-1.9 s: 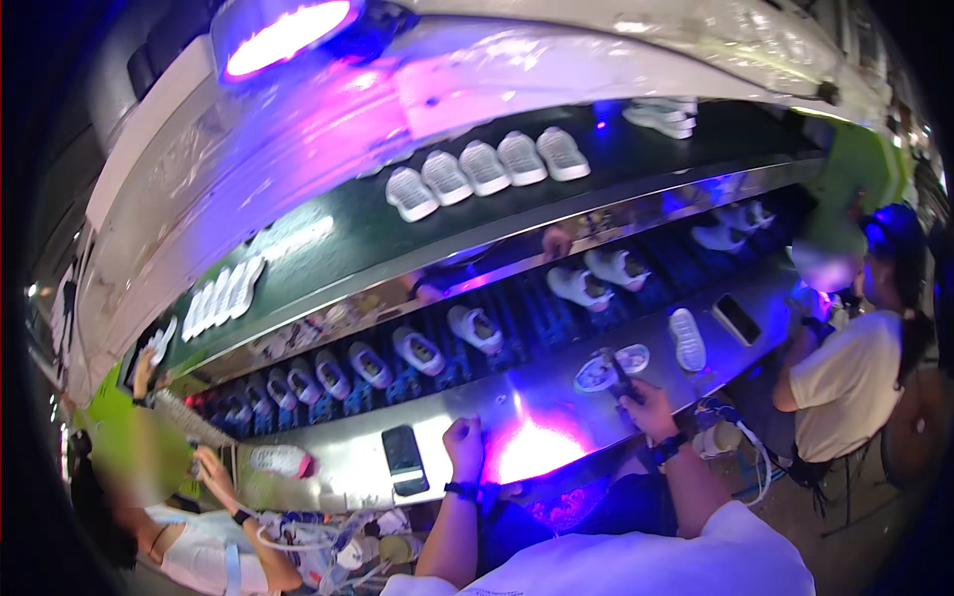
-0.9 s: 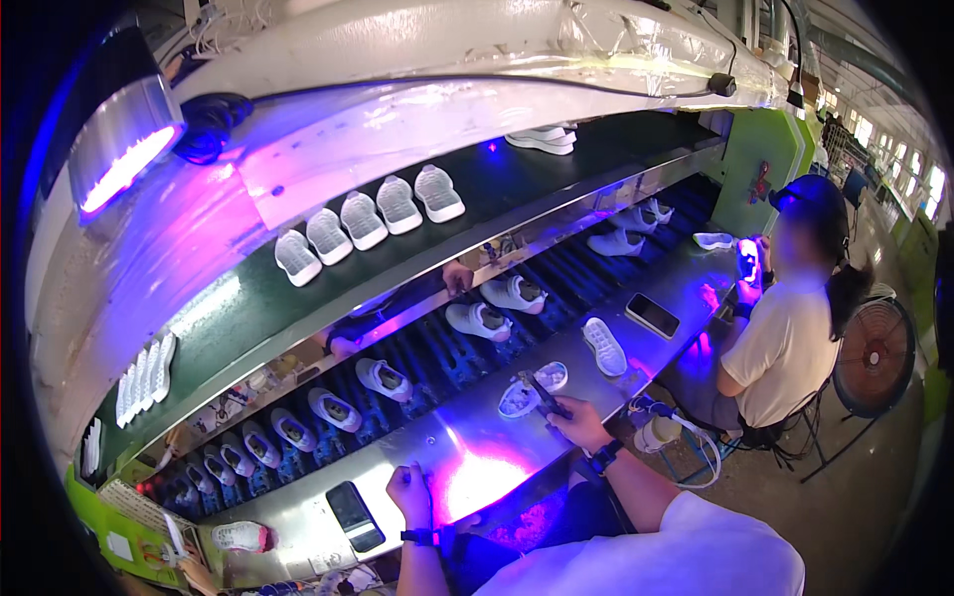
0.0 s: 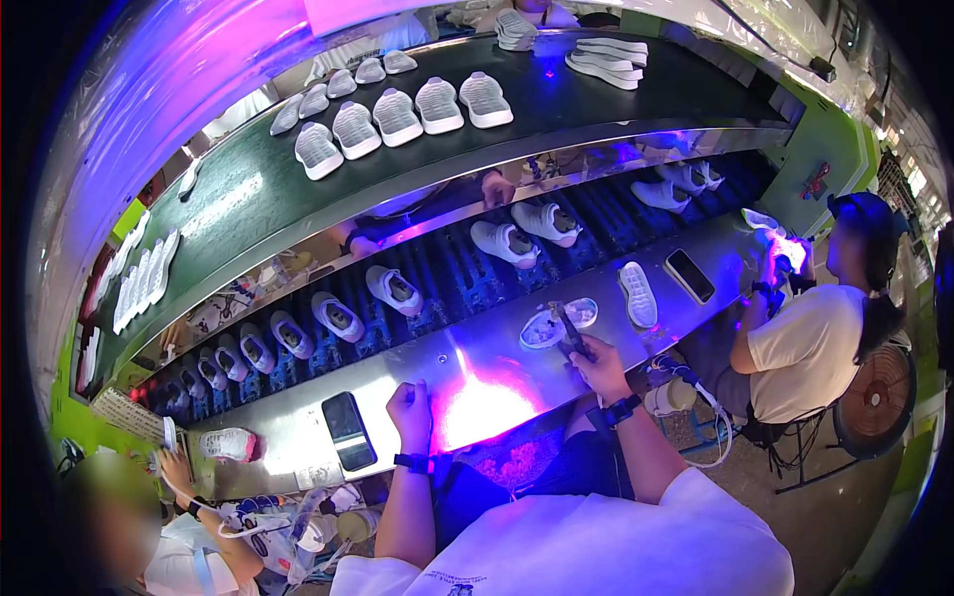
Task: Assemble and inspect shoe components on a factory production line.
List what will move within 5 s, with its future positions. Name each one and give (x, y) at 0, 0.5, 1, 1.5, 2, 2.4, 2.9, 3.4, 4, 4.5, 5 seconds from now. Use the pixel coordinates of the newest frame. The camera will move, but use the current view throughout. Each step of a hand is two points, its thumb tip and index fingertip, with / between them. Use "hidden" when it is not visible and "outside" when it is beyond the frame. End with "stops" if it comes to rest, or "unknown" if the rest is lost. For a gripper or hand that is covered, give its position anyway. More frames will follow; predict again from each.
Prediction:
dark-handled brush: (572, 332) (576, 330) (580, 328) (583, 325) (587, 323) (589, 321) (593, 319) (599, 316) (602, 314) (606, 313) (610, 312)
left hand: (419, 382)/(424, 398) (423, 380)/(427, 396) (429, 377)/(433, 393) (433, 375)/(438, 392) (440, 373)/(445, 390) (442, 371)/(446, 388) (449, 370)/(453, 386) (453, 367)/(458, 384) (461, 365)/(465, 381) (465, 362)/(470, 379) (470, 361)/(474, 378)
right hand: (572, 358)/(570, 340) (575, 355)/(573, 338) (580, 352)/(578, 333) (584, 351)/(581, 334) (588, 349)/(586, 333) (591, 346)/(588, 329) (596, 342)/(593, 326) (599, 340)/(597, 325) (605, 338)/(602, 323) stops

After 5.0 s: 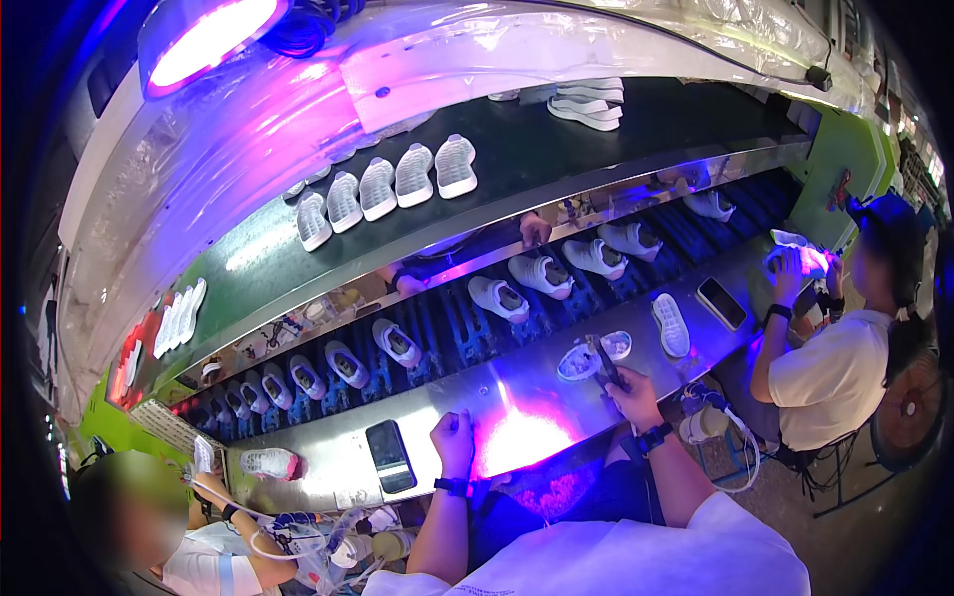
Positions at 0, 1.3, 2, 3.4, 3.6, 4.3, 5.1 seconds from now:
dark-handled brush: (608, 365) (617, 358) (619, 358) (636, 352) (637, 351) (639, 350) (658, 377)
white knit shoe: (498, 298) (498, 298) (498, 298) (459, 329) (449, 325) stops
white knit shoe: (540, 276) (540, 276) (540, 276) (540, 276) (540, 276) (537, 381) (597, 411)
left hand: (464, 411)/(468, 427) (477, 410)/(479, 425) (489, 391)/(483, 407) (454, 310)/(432, 300) (520, 287)/(491, 268) (511, 399)/(513, 378) (589, 433)/(578, 391)
right hand: (607, 389)/(606, 374) (619, 384)/(616, 369) (622, 381)/(620, 367) (635, 372)/(631, 358) (639, 372)/(637, 358) (641, 369)/(636, 358) (664, 394)/(658, 376)

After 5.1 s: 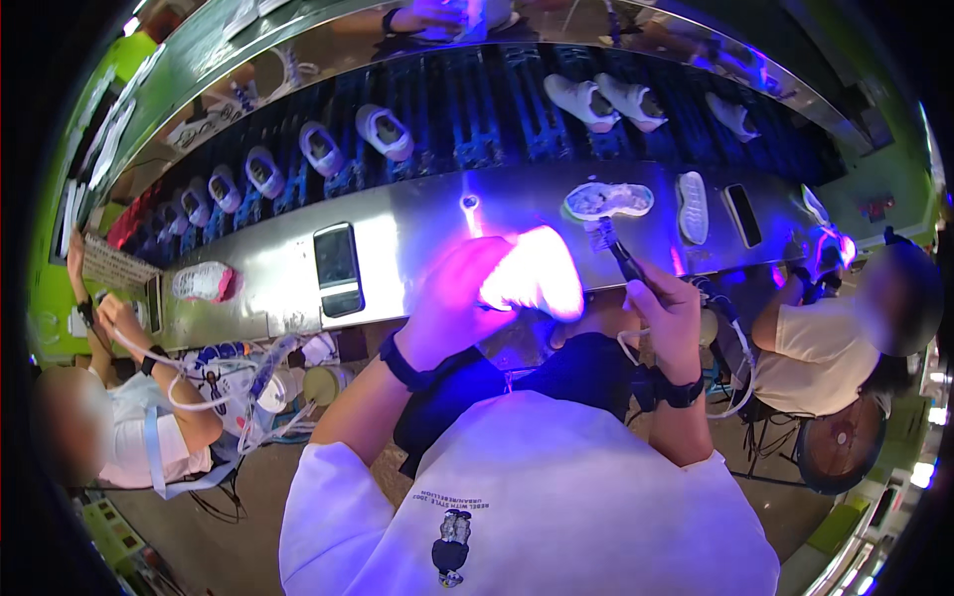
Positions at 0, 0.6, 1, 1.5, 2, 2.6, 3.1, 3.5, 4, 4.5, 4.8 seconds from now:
dark-handled brush: (626, 261) (594, 280) (626, 325) (623, 314) (621, 324) (638, 297) (615, 266) (606, 274) (612, 280) (626, 305) (624, 279)
white knit shoe: (529, 274) (539, 316) (551, 300) (546, 290) (544, 285) (556, 288) (558, 292) (551, 287) (566, 283) (544, 259) (546, 265)
left hand: (514, 303)/(511, 240) (512, 328)/(539, 320) (526, 312)/(556, 302) (512, 301)/(544, 277) (505, 306)/(532, 253) (537, 320)/(545, 266) (558, 335)/(550, 284) (556, 316)/(551, 292) (563, 296)/(558, 288) (544, 260)/(536, 250) (524, 249)/(539, 262)
right hand: (627, 286)/(625, 259) (602, 302)/(599, 269) (630, 345)/(621, 323) (630, 331)/(618, 313) (623, 342)/(611, 331) (642, 319)/(639, 291) (625, 288)/(617, 264) (616, 293)/(608, 274) (624, 299)/(617, 277) (635, 322)/(628, 300) (643, 301)/(637, 272)

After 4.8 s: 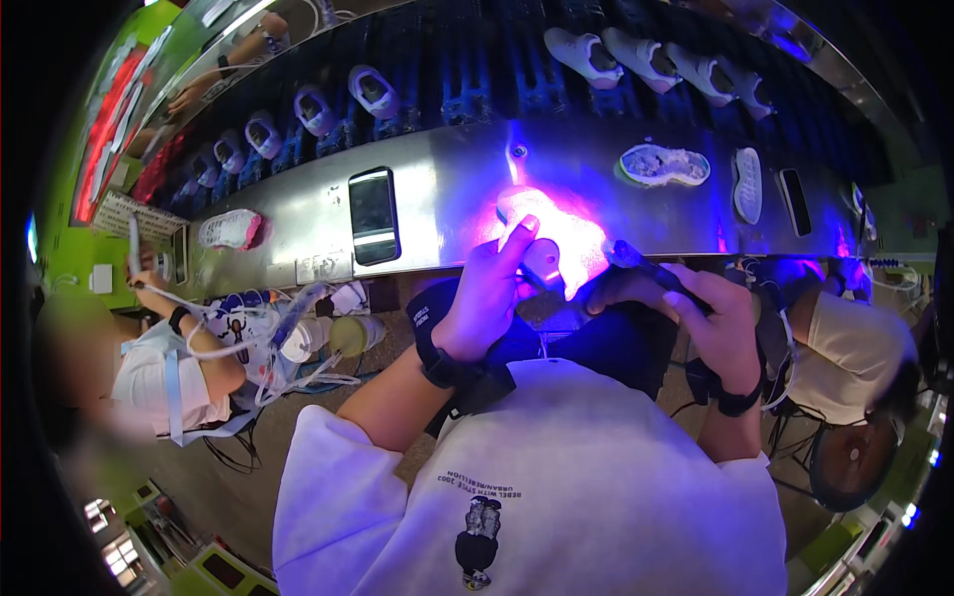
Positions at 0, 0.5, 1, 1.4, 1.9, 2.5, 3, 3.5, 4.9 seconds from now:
dark-handled brush: (651, 271) (657, 243) (647, 266) (657, 239) (666, 266) (694, 268) (674, 274) (679, 278) (703, 236)
white knit shoe: (555, 244) (571, 247) (567, 249) (556, 254) (571, 244) (592, 244) (582, 251) (594, 229) (541, 61)
left hand: (529, 222)/(550, 236) (536, 236)/(564, 244) (545, 258)/(588, 272) (519, 239)/(547, 244) (534, 224)/(558, 235) (563, 261)/(580, 224) (555, 259)/(589, 260) (564, 247)/(582, 198) (572, 96)/(556, 52)
right hand: (670, 301)/(668, 265) (682, 271)/(678, 237) (651, 288)/(647, 257) (676, 267)/(674, 224) (683, 293)/(683, 258) (693, 298)/(695, 257) (688, 299)/(690, 256) (682, 306)/(679, 270) (698, 262)/(698, 245)

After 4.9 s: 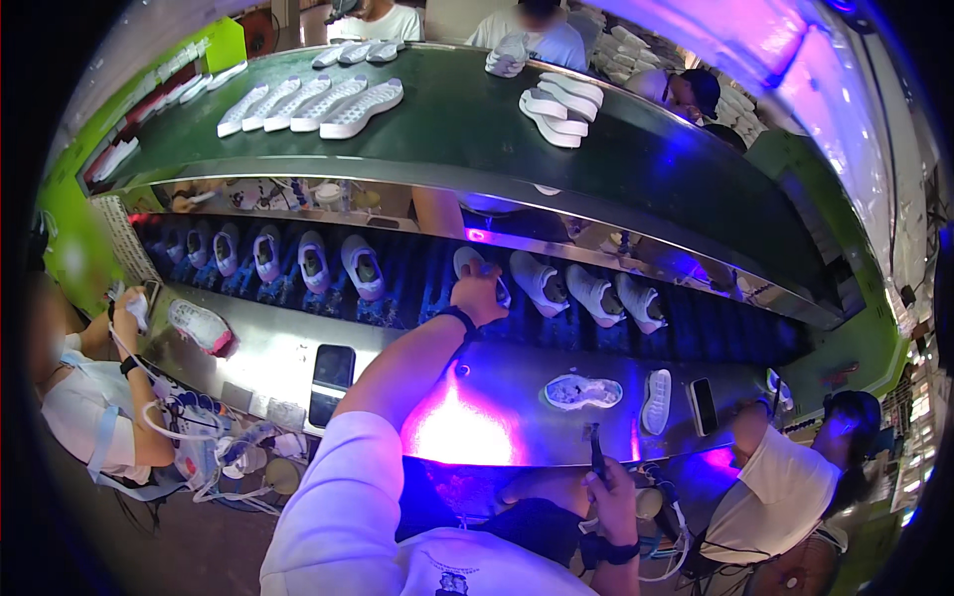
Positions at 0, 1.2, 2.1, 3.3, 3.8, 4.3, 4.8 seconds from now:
dark-handled brush: (596, 453) (599, 445) (599, 457) (601, 461) (602, 499) (595, 492) (589, 504)
white knit shoe: (479, 276) (428, 286) stops
white knit shoe: (538, 283) (544, 290) (509, 411) (560, 501) (570, 480) (550, 474) (547, 466)
left hand: (500, 313)/(495, 267) (524, 311)/(534, 268) (476, 457)/(504, 418) (531, 499)/(559, 496) (543, 481)/(572, 479) (519, 475)/(551, 464) (507, 473)/(546, 446)
right hand: (588, 476)/(591, 460) (589, 464)/(592, 451) (596, 471)/(598, 456) (603, 485)/(607, 450) (602, 518)/(603, 488) (597, 509)/(592, 479) (588, 521)/(583, 495)

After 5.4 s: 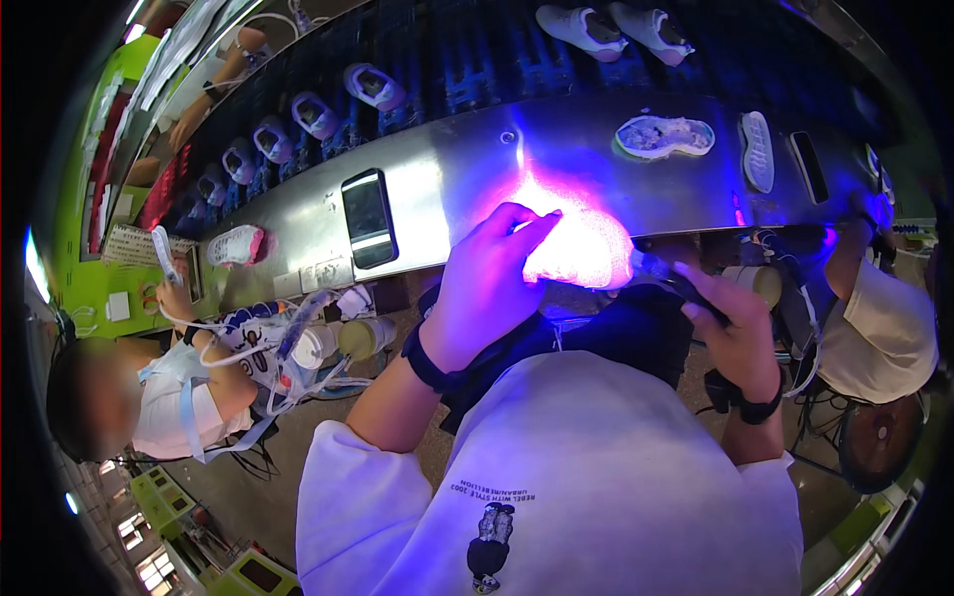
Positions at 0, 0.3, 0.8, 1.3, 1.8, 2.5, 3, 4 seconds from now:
dark-handled brush: (675, 283) (670, 266) (646, 226) (659, 244) (674, 251) (647, 243) (691, 259) (660, 212)
white knit shoe: (575, 247) (568, 248) (566, 245) (582, 252) (601, 255) (567, 226) (586, 211) (577, 230)
left hand: (537, 264)/(558, 218) (543, 274)/(553, 221) (560, 307)/(544, 236) (589, 297)/(587, 257) (609, 288)/(607, 262) (569, 238)/(569, 221) (590, 214)/(573, 193) (538, 223)/(585, 236)
right hand: (687, 314)/(680, 266) (687, 295)/(674, 250) (657, 254)/(644, 205) (667, 278)/(654, 229) (680, 279)/(670, 233) (658, 265)/(644, 227) (691, 283)/(684, 246) (679, 236)/(660, 194)

